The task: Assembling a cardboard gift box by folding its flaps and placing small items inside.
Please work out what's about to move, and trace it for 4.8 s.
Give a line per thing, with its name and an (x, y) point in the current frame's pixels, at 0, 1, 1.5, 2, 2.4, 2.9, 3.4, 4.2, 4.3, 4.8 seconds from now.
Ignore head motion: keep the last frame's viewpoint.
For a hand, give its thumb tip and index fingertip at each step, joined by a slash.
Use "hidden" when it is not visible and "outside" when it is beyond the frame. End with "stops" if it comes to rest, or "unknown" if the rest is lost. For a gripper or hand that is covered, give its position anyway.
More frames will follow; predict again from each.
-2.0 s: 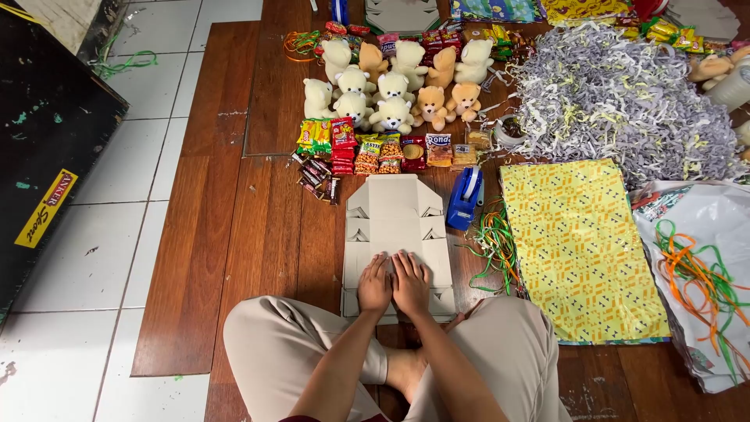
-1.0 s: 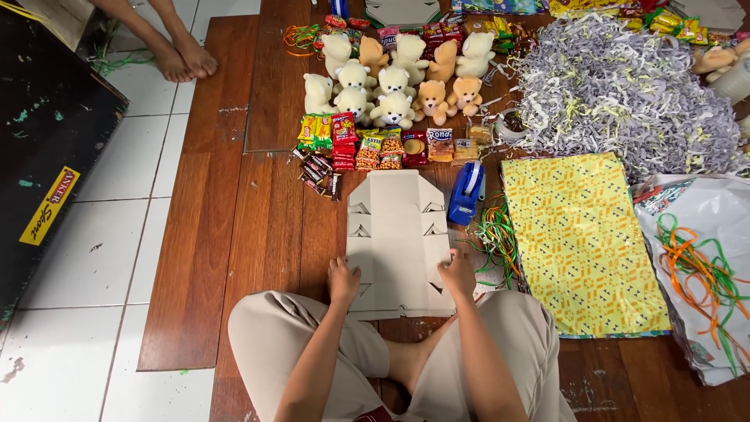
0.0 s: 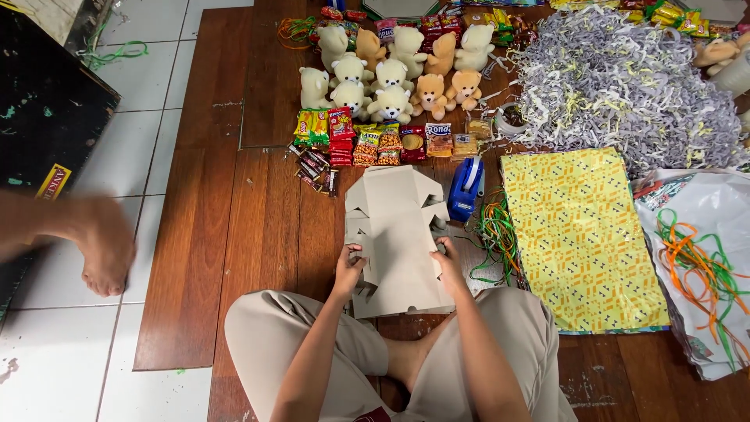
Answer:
cardboard gift box blank with green printed outside: (398, 239) (396, 244) (398, 225) stops
left hand: (369, 263)/(367, 255) (366, 272)/(366, 235) (367, 259)/(357, 237) (375, 262)/(365, 238) (370, 261)/(359, 238) (364, 268)/(350, 257) (364, 269)/(350, 258) (379, 265)/(376, 254) (388, 271)/(388, 258) (391, 275)/(395, 255)
right hand: (425, 257)/(427, 248) (404, 255)/(425, 218) (408, 233)/(427, 193) (407, 216)/(423, 186) (430, 226)/(440, 205) (446, 275)/(456, 269) (443, 270)/(465, 253) (414, 274)/(415, 262) (414, 275)/(416, 261) (412, 273)/(409, 260)

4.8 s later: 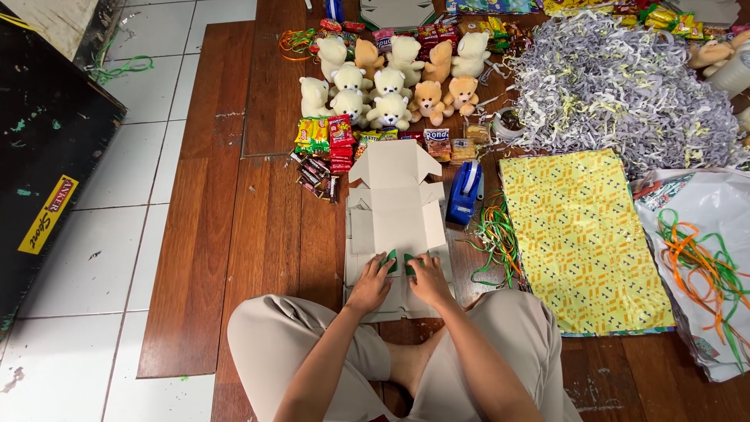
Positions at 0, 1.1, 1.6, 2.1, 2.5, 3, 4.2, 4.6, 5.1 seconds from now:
left hand: (391, 281)/(395, 260) (413, 296)/(401, 261) (419, 297)/(410, 260) stops
right hand: (412, 279)/(409, 265) (416, 281)/(405, 265) (423, 273)/(414, 263) (427, 275)/(420, 255) (423, 284)/(421, 272) (424, 269)/(427, 253) (432, 278)/(429, 256) (432, 282)/(429, 287) (428, 276)/(428, 255)

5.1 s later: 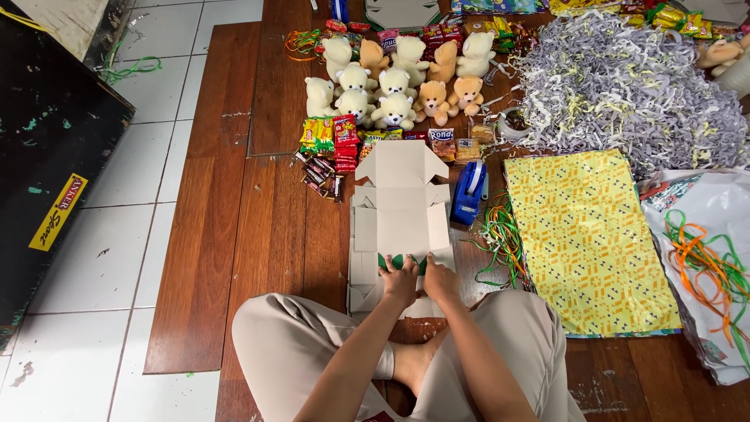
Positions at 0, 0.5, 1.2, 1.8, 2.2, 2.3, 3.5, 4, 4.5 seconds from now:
left hand: (421, 296)/(412, 264) (422, 295)/(413, 263) (420, 294)/(412, 262) (396, 281)/(392, 253) (383, 289)/(380, 263) (382, 286)/(380, 261) (380, 275)/(381, 271) stops
right hand: (431, 276)/(431, 255) (435, 286)/(432, 296) (435, 277)/(433, 267) (429, 285)/(428, 271) (427, 287)/(424, 265) stops

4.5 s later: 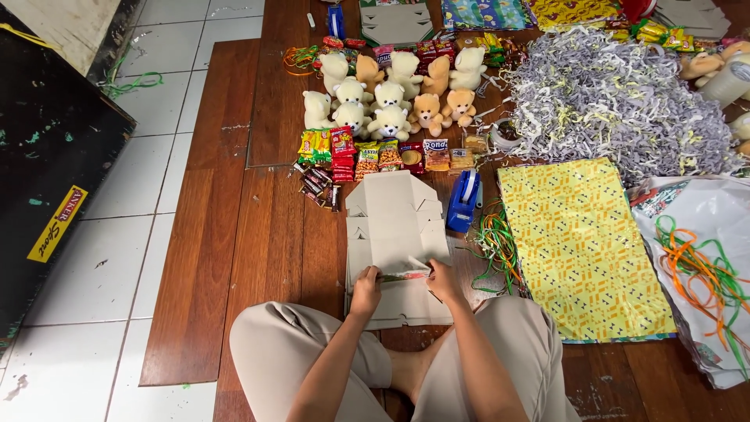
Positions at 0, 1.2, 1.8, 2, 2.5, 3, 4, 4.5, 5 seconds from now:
right hand: (427, 279)/(427, 270) (424, 271)/(429, 260) (418, 274)/(409, 261) (390, 274)/(394, 269) (378, 272)/(396, 273) (388, 276)/(403, 265) (419, 273)/(426, 262) (415, 279)/(418, 264) (378, 281)/(414, 268)

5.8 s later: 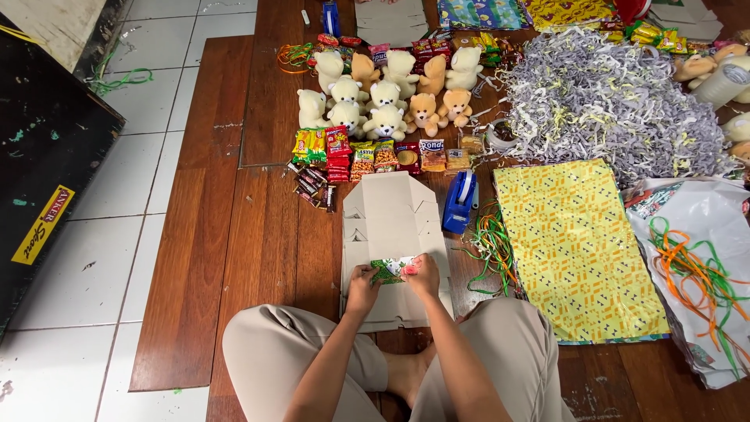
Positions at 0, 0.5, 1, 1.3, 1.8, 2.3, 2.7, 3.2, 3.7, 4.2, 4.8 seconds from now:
left hand: (383, 280)/(379, 268) (383, 284)/(356, 265) (381, 284)/(374, 261) (380, 287)/(379, 260) (390, 289)/(381, 258) (393, 286)/(389, 259) (394, 286)/(391, 259) (397, 280)/(406, 251) (399, 285)/(405, 253) (392, 280)/(402, 254) (392, 277)/(404, 254)
right hand: (399, 275)/(416, 263) (404, 277)/(431, 261) (406, 275)/(412, 252) (399, 279)/(406, 261) (397, 273)/(405, 251) (397, 274)/(400, 252) (400, 271)/(401, 251) (405, 270)/(407, 253) (414, 259)/(420, 241) (422, 279)/(420, 258) (427, 274)/(423, 263)

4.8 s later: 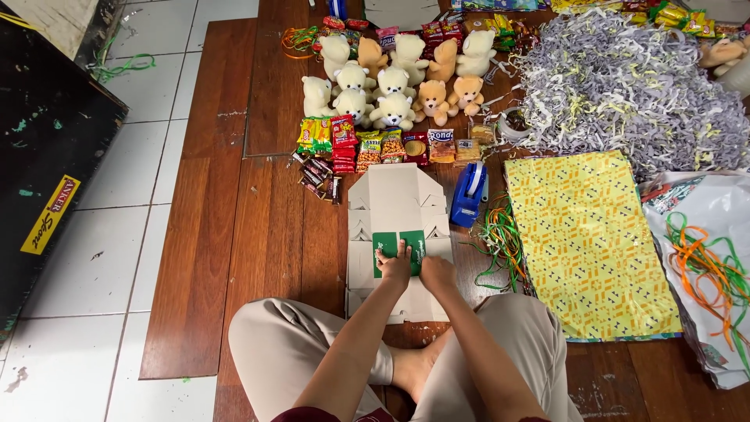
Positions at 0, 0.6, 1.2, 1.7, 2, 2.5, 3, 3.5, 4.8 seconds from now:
left hand: (396, 271)/(408, 247) (402, 264)/(407, 246) (399, 264)/(407, 246) (398, 266)/(408, 246) (395, 271)/(407, 245) (401, 278)/(407, 246) (394, 277)/(379, 254) (371, 255)/(369, 254) (375, 259)/(379, 271)
right hand: (432, 268)/(428, 257) (423, 269)/(422, 246) (423, 292)/(426, 277) (416, 265)/(417, 235) (421, 274)/(419, 242) (423, 288)/(423, 293) (419, 274)/(421, 270) (416, 261)/(419, 255) (417, 263)/(420, 274)

